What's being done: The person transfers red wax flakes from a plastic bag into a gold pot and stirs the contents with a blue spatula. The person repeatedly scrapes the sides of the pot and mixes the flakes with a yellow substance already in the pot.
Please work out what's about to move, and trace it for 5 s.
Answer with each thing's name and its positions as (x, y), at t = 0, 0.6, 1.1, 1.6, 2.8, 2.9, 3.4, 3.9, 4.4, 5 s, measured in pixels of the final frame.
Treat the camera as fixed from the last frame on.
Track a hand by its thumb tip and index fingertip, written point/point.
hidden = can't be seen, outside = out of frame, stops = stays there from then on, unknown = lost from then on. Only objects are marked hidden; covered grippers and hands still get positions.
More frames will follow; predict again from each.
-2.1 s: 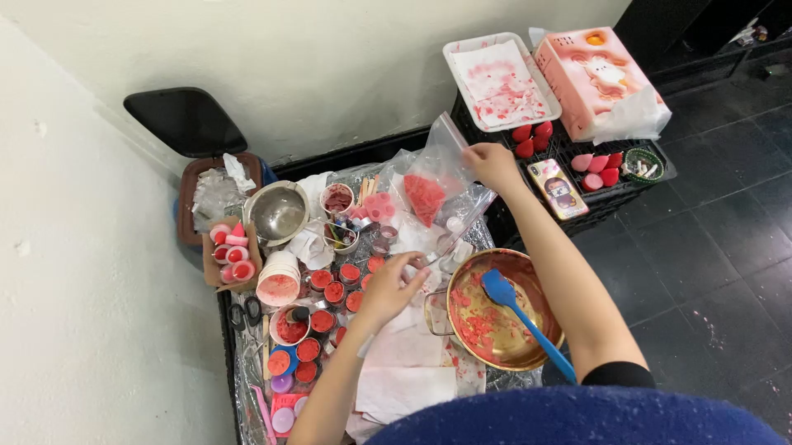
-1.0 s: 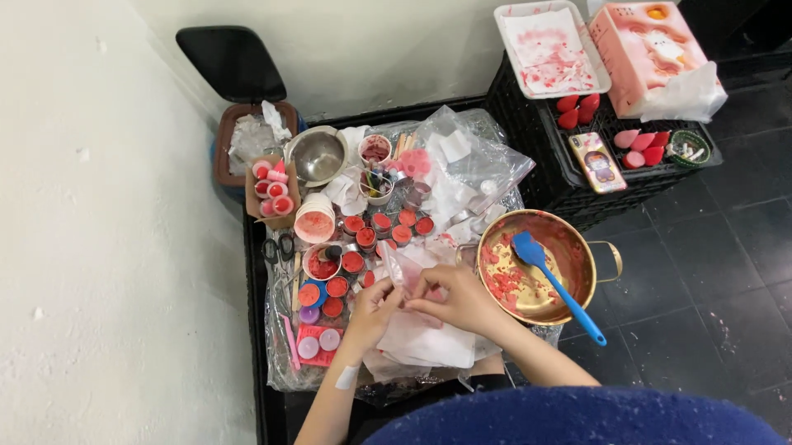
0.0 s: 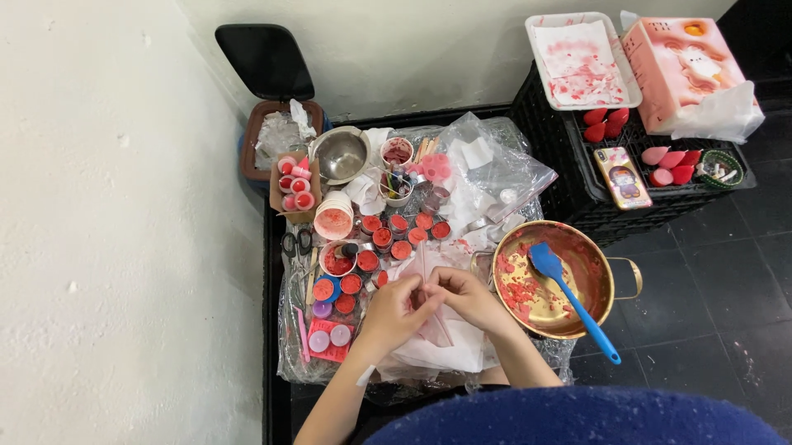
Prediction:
clear zip bag of red wax flakes: (433, 303) (422, 288) (422, 287) (433, 261) (493, 236) (484, 239) (502, 245) (510, 237) (515, 241) (507, 236)
left hand: (439, 298)/(421, 300) (397, 276)/(398, 290) (364, 282)/(372, 297) (385, 269)/(384, 248) (451, 221)/(452, 201) (448, 220)/(449, 200) (459, 225)/(462, 201) (474, 221)/(474, 197) (486, 226)/(482, 190) (472, 218)/(468, 191)
right hand: (428, 287)/(431, 298) (444, 270)/(434, 279) (449, 268)/(449, 286) (515, 247)/(504, 249) (565, 284)/(568, 262) (579, 289)/(583, 267) (547, 283)/(549, 259) (571, 266)/(569, 248) (578, 269)/(575, 266) (567, 260)/(569, 259)

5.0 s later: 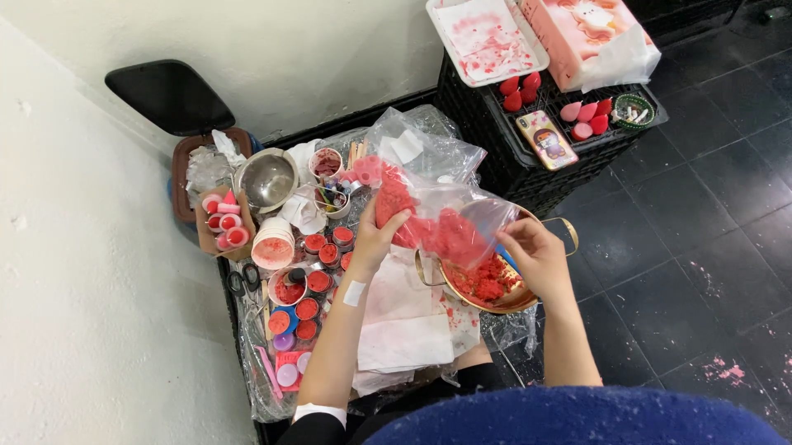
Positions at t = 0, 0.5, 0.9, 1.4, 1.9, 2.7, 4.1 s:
clear zip bag of red wax flakes: (443, 222) (434, 216) (426, 212) (424, 211) (431, 212) (430, 221) (390, 252)
left hand: (405, 213)/(397, 187) (392, 209)/(381, 182) (382, 203)/(378, 183) (382, 205)/(387, 188) (385, 206)/(393, 189) (382, 209)/(391, 203) (372, 272)/(386, 264)
right hand: (503, 232)/(506, 231) (490, 225)/(494, 221) (489, 231)/(485, 218) (488, 235)/(488, 225) (485, 238)/(486, 233) (486, 232)/(480, 224) (417, 255)/(423, 226)

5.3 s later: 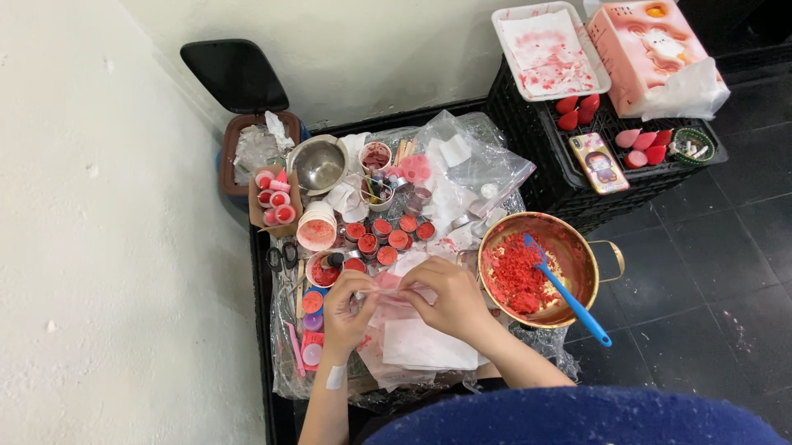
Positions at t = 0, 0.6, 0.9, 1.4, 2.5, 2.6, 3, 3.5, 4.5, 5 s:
clear zip bag of red wax flakes: (389, 292) (382, 294) (386, 296) (392, 296) (415, 233) (430, 201) (456, 152) (442, 162) stops
folded white tissue: (429, 344) (429, 344) (429, 344) (429, 344) (429, 344) (429, 344) (433, 341) (432, 337) (427, 314) (428, 321)
left hand: (378, 292)/(373, 288) (382, 288)/(378, 282) (385, 291)/(381, 283) (368, 282)/(377, 285) (359, 277)/(345, 259) (367, 282)/(361, 270) (426, 358)/(423, 331) (413, 326)/(409, 323) (406, 302)/(405, 296) (406, 303)/(404, 296)
right hand: (406, 293)/(407, 286) (399, 290)/(400, 281) (397, 291)/(409, 283) (409, 290)/(425, 284) (451, 218)/(448, 221) (472, 190)/(469, 192) (479, 157)/(482, 156) (410, 219)/(406, 216) (422, 204)/(406, 184) (418, 197)/(412, 192)

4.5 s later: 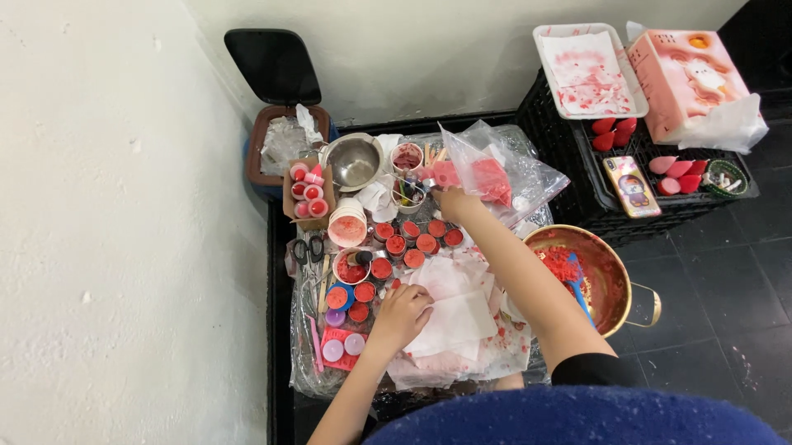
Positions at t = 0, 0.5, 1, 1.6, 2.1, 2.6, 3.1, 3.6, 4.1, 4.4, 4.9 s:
left hand: (430, 312)/(429, 305) (429, 312)/(428, 305) (430, 313)/(429, 305) (431, 312)/(431, 305) (432, 314)/(431, 306) (477, 290)/(472, 254) (499, 293)/(495, 279) (505, 294)/(498, 288) (502, 294)/(498, 287) (501, 290)/(498, 282) (502, 285)/(500, 278)
right hand: (447, 213)/(432, 191) (443, 205)/(437, 200) (434, 194)/(433, 193) (428, 187)/(424, 180) (437, 208)/(436, 207) (533, 250)/(534, 240) (626, 299)/(617, 287) (545, 346)/(564, 339) (550, 347)/(538, 359) (553, 351)/(549, 347) (574, 354)/(577, 350)

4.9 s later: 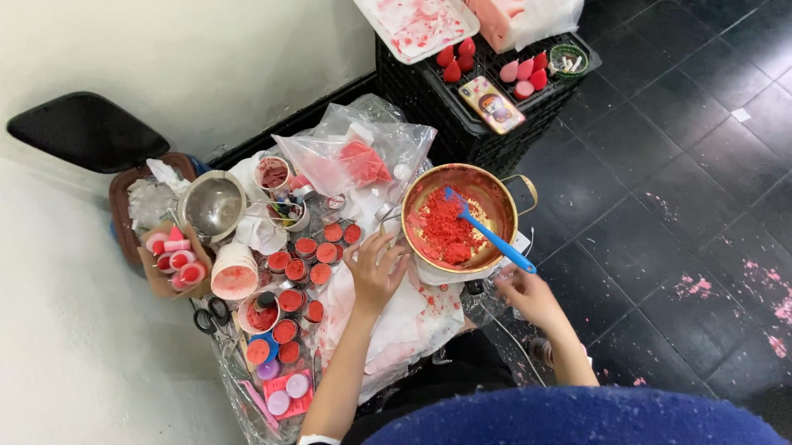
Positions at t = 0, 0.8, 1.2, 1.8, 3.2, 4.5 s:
blue spatula: (486, 231) (481, 228) (499, 242) (490, 244) (487, 216) (487, 216)
right hand: (498, 282)/(501, 276) (509, 245)/(501, 241) (531, 238)/(522, 243) (518, 231)/(511, 241) (460, 250)/(467, 224) (467, 241)/(455, 222)

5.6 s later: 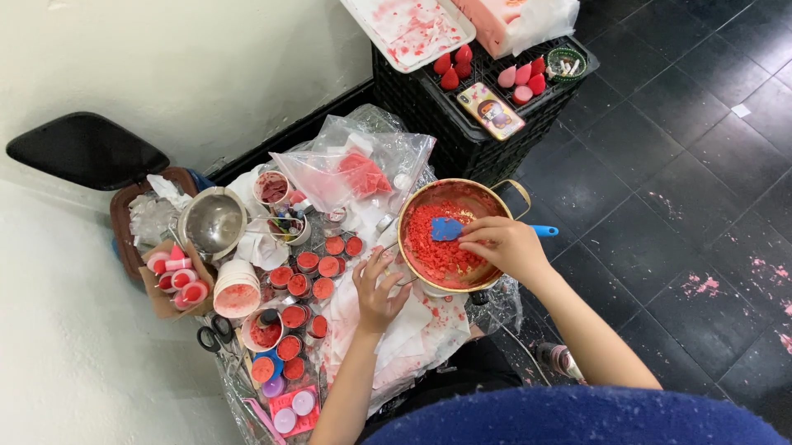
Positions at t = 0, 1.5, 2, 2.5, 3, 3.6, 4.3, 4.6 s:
right hand: (465, 247)/(465, 241) (461, 241)/(462, 246) (465, 245)/(467, 239) (519, 237)/(528, 216) (440, 190)/(440, 187) (468, 203)/(460, 188) (448, 197)/(449, 197) (458, 193)/(459, 190)

